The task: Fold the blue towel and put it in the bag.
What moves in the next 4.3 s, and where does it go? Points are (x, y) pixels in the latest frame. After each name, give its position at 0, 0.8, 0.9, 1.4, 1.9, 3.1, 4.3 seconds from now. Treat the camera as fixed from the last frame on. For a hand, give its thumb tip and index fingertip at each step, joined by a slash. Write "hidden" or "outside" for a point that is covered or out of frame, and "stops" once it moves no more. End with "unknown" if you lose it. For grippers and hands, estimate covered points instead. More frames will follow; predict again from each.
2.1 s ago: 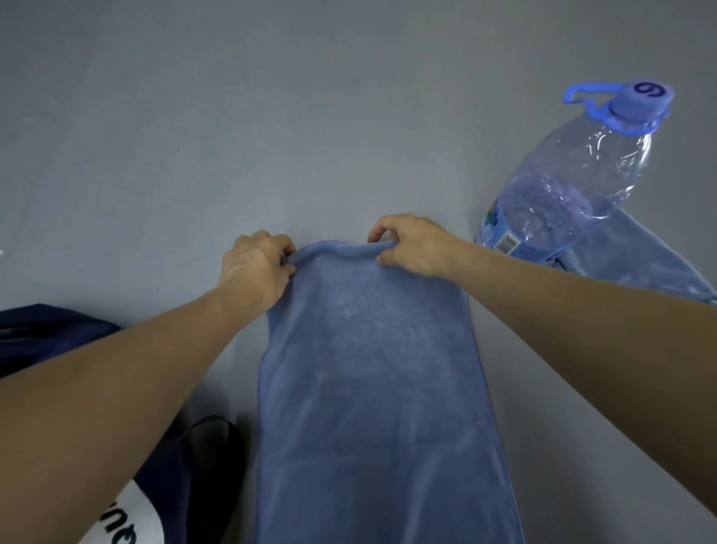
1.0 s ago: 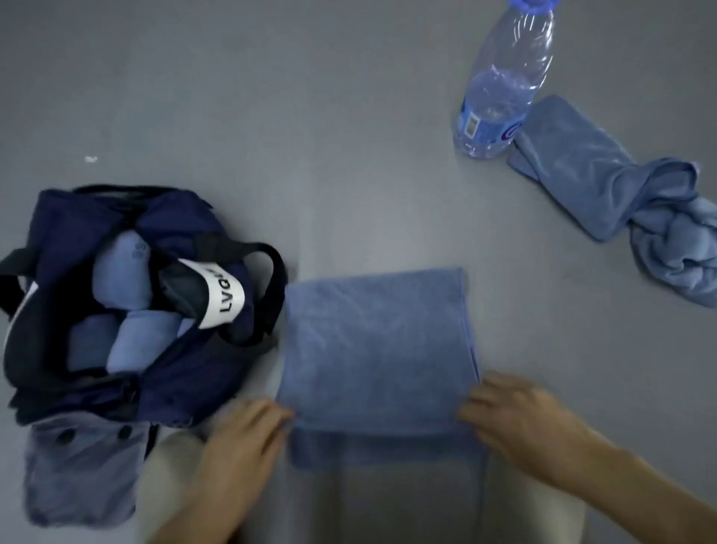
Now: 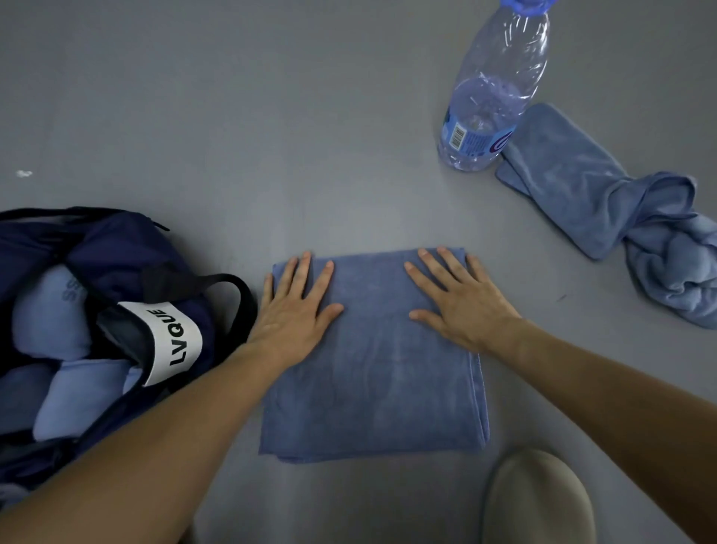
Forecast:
blue towel: (375, 357) (379, 327) (376, 317) (375, 360) (378, 355) (386, 344) (381, 315)
left hand: (337, 300)/(325, 260) (286, 246)/(291, 242) (280, 247)/(286, 242) (296, 407)/(291, 397) (364, 350)/(353, 308) (302, 343)/(304, 336) (384, 275)/(379, 230)
right hand: (410, 306)/(414, 268) (467, 228)/(462, 226) (473, 224)/(467, 220) (472, 398)/(471, 394) (397, 356)/(393, 311) (473, 343)/(463, 336) (422, 426)/(392, 370)

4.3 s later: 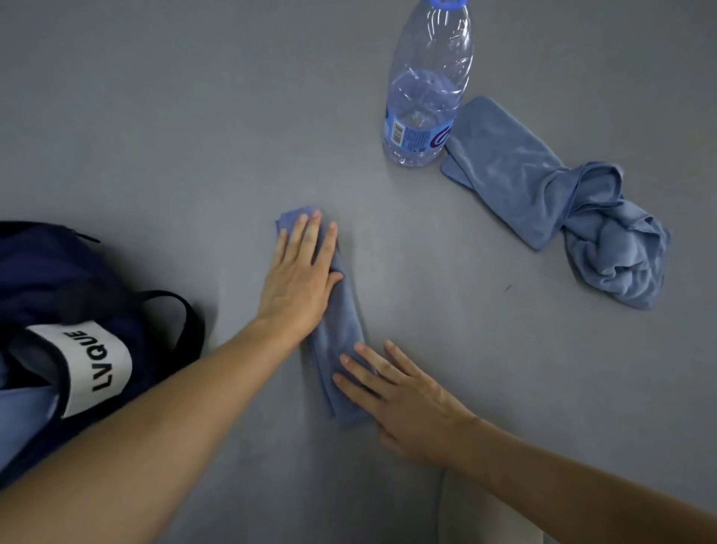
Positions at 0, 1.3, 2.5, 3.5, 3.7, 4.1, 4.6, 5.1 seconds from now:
blue towel: (332, 316) (310, 288) (315, 289) (316, 302) (316, 300) (317, 301) (318, 325) (315, 321)
left hand: (334, 275)/(326, 230) (326, 343)/(315, 320) (325, 366)/(324, 324) (314, 328)/(315, 337) (314, 324)/(314, 332) (333, 372)/(318, 318) (317, 356)/(315, 326) (314, 333)/(313, 315)
right hand: (377, 426)/(345, 371) (350, 350)/(333, 326) (351, 357)/(337, 324) (336, 335)/(327, 324) (350, 356)/(335, 322) (354, 353)/(337, 316) (334, 347)/(325, 314) (337, 330)/(328, 317)

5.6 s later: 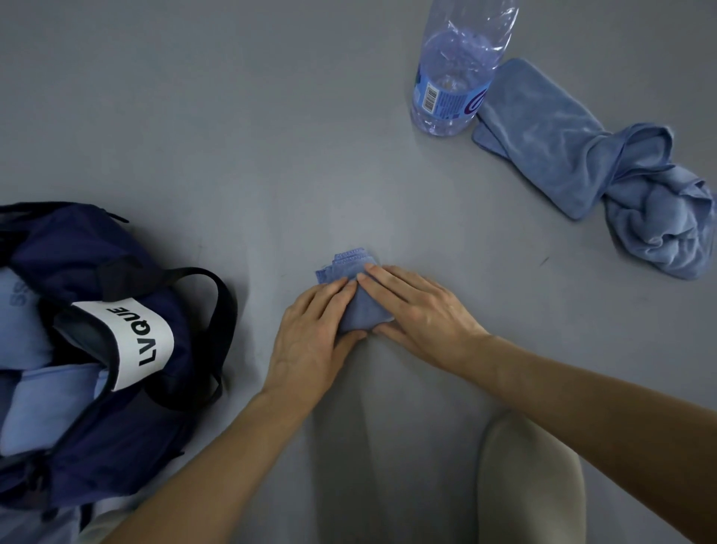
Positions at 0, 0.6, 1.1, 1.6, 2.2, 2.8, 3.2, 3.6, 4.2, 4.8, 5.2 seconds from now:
blue towel: (358, 298) (357, 284) (267, 271) outside (9, 335) (89, 278) (45, 291) (27, 309) stops
left hand: (363, 325)/(350, 282) (354, 287)/(355, 265) (253, 276)/(256, 268) outside outside (72, 286)/(38, 264) (10, 302)/outside outside (357, 266)/(339, 192) (572, 242)/(557, 193) (563, 270)/(545, 209)
right hand: (376, 318)/(369, 276) (373, 308)/(362, 260) (257, 279)/(288, 287) outside (131, 306)/(79, 280) (90, 331)/(21, 257) (21, 364)/outside (29, 347)/(34, 237) (353, 275)/(372, 183) (624, 235)/(642, 196) (575, 195)/(561, 198)

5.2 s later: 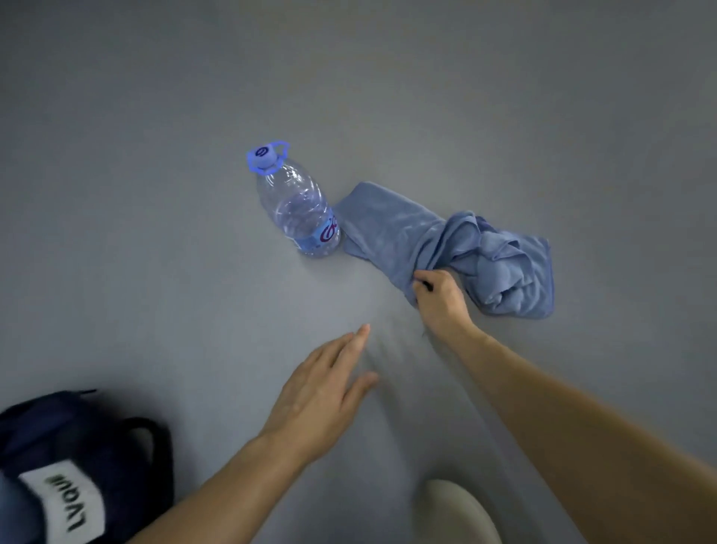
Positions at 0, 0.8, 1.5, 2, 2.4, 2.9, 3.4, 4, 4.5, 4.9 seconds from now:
blue towel: (398, 236) outside outside outside outside outside outside outside outside outside

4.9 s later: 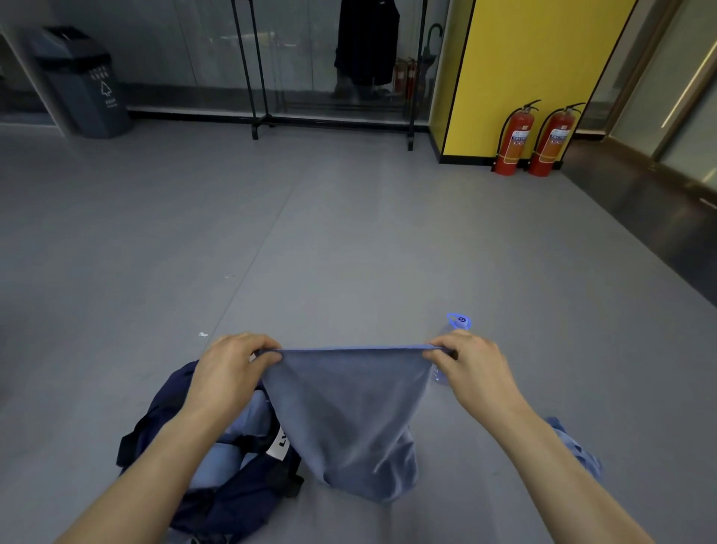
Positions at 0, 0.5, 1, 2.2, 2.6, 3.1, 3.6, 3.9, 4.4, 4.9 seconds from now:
blue towel: (350, 415) (392, 319) (393, 326) (370, 441) (370, 431) (369, 431) (373, 466) (371, 490) (368, 510) (373, 488)
left hand: (274, 352)/(281, 355) (311, 235)/(312, 235) (311, 316)/(310, 316) (355, 377)/(354, 364) (342, 354)/(341, 344) (335, 345)/(333, 343) (326, 383)/(329, 380) (302, 514)/(300, 514) (344, 512)/(339, 499) (360, 440)/(354, 416)
right hand: (431, 349)/(424, 356) (475, 236)/(467, 236) (484, 347)/(477, 346) (393, 377)/(393, 368) (395, 359)/(397, 347) (407, 354)/(404, 349) (425, 401)/(421, 399) (439, 538)/(429, 534) (394, 526)/(395, 508) (397, 460)/(405, 429)

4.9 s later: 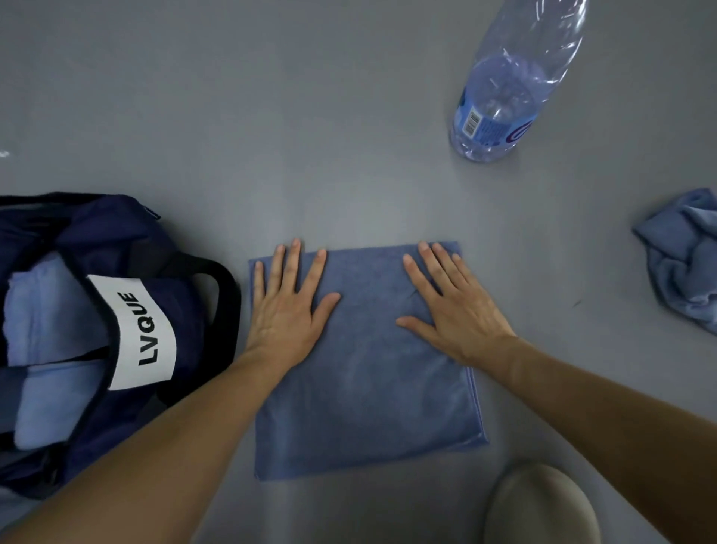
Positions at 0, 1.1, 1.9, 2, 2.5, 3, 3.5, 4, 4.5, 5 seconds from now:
blue towel: (365, 359) (368, 333) (366, 301) (367, 305) (371, 339) (370, 345) (379, 342) (382, 313) (380, 311) (379, 340)
left hand: (332, 292)/(316, 251) (316, 262)/(306, 219) (270, 212)/(268, 211) (266, 229)/(266, 227) (275, 380)/(277, 377) (355, 354)/(350, 319) (352, 325)/(339, 284) (329, 276)/(327, 242) (302, 272)/(309, 260) (287, 340)/(296, 331)
right hand: (401, 313)/(412, 258) (414, 262)/(415, 218) (452, 199)/(448, 195) (461, 215)/(452, 212) (478, 365)/(463, 362) (381, 362)/(373, 313) (421, 332)/(423, 283) (432, 288)/(426, 260) (450, 269)/(444, 260) (469, 345)/(462, 344)

